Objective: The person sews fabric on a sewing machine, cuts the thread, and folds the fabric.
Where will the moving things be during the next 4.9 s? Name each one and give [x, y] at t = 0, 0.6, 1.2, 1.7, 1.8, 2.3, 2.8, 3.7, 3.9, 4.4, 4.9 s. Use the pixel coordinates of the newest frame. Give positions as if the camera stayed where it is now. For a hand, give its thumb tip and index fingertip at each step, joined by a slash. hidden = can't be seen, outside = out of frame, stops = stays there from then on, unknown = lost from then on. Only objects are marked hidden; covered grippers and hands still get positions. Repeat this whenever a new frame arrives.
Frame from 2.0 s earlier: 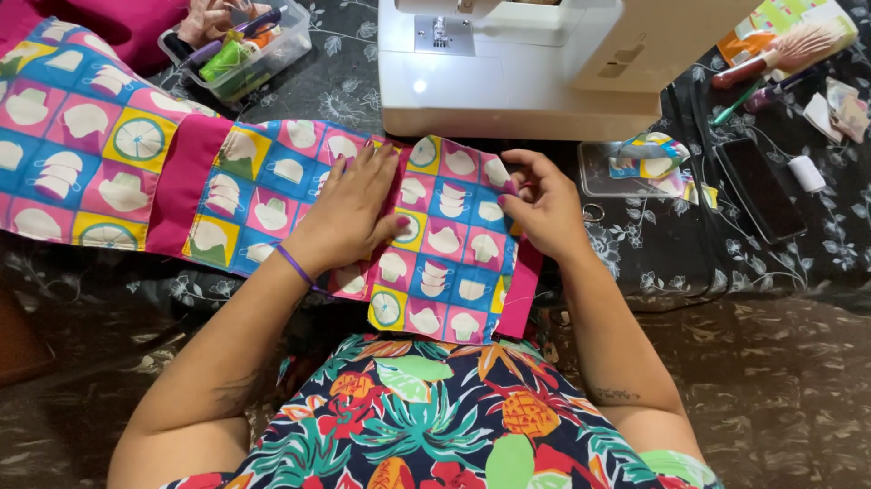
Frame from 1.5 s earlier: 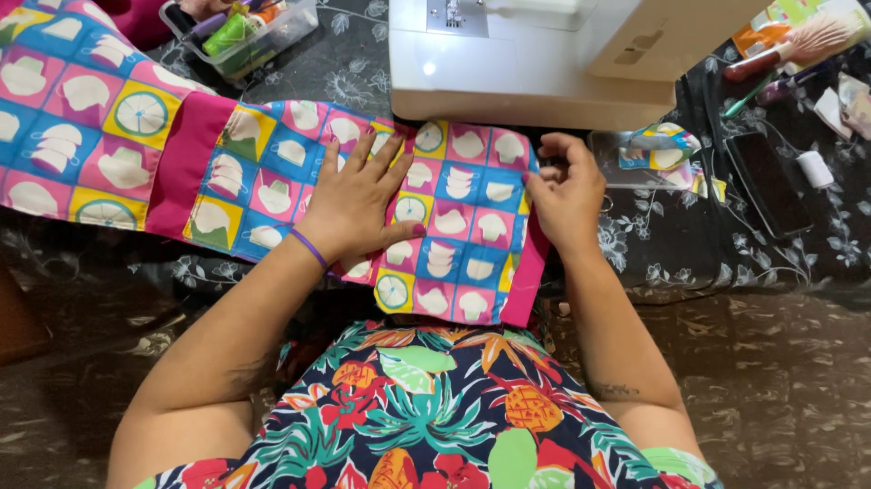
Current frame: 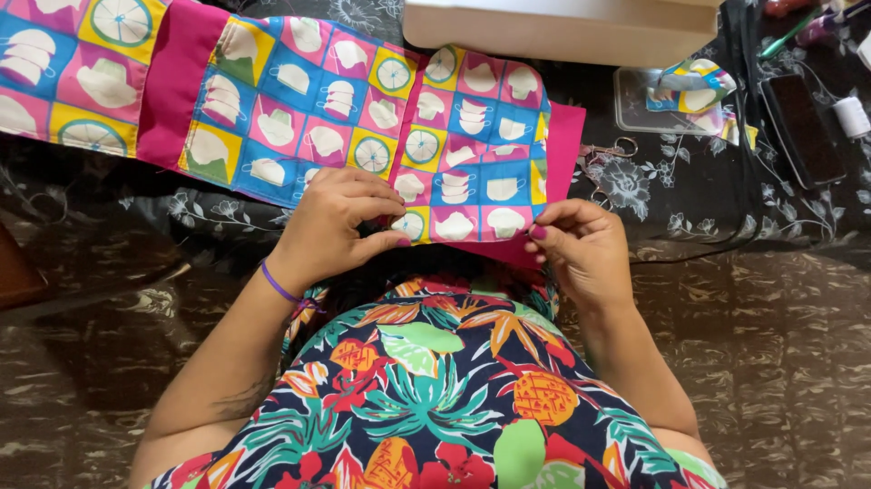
small mask-print fabric piece: [474, 152] [476, 142] [480, 140] [482, 136] [483, 138] [480, 141] [477, 139] [479, 126] [480, 129] [479, 123] [481, 120]
left hand: [412, 236]/[404, 214] [403, 211]/[403, 207] [410, 229]/[415, 225] [415, 207]/[415, 200] [414, 206]/[412, 201] [417, 210]/[413, 211] [407, 207]/[405, 211] [407, 203]/[406, 201] [410, 200]/[409, 197] [408, 200]/[412, 200] [422, 195]/[405, 204]
right hand: [534, 229]/[542, 218] [541, 222]/[548, 213] [549, 225]/[555, 220] [548, 227]/[556, 224] [545, 233]/[550, 229] [535, 251]/[532, 243] [510, 242]/[517, 235] [518, 233]/[535, 197] [518, 224]/[525, 212] [548, 207]/[556, 187] [551, 192]/[553, 171]

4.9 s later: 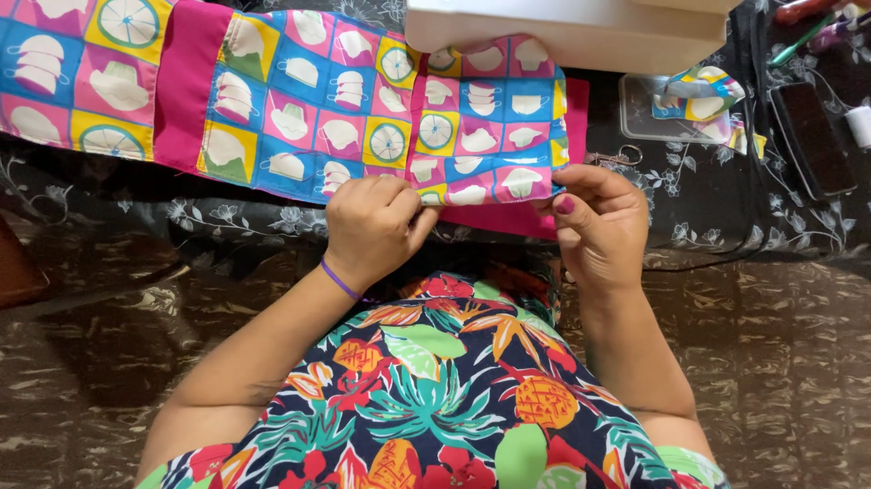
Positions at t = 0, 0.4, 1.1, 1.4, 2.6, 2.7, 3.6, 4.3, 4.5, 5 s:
small mask-print fabric piece: [487, 128] [489, 136] [486, 139] [485, 134] [494, 132] [494, 131] [500, 131] [503, 136] stops
left hand: [426, 202]/[410, 211] [423, 206]/[411, 204] [415, 209]/[413, 209] [415, 201]/[415, 197] [437, 215]/[435, 212] [437, 219]/[433, 218] [440, 207]/[435, 205] [436, 219]/[441, 218] [435, 218]/[440, 215] [450, 223]/[444, 216]
right hand: [557, 200]/[559, 179] [556, 207]/[567, 190] [529, 225]/[531, 214] [546, 204]/[556, 194] [465, 209]/[449, 210] [465, 206]/[449, 204] [481, 204]/[462, 191] [465, 222]/[464, 214] stops

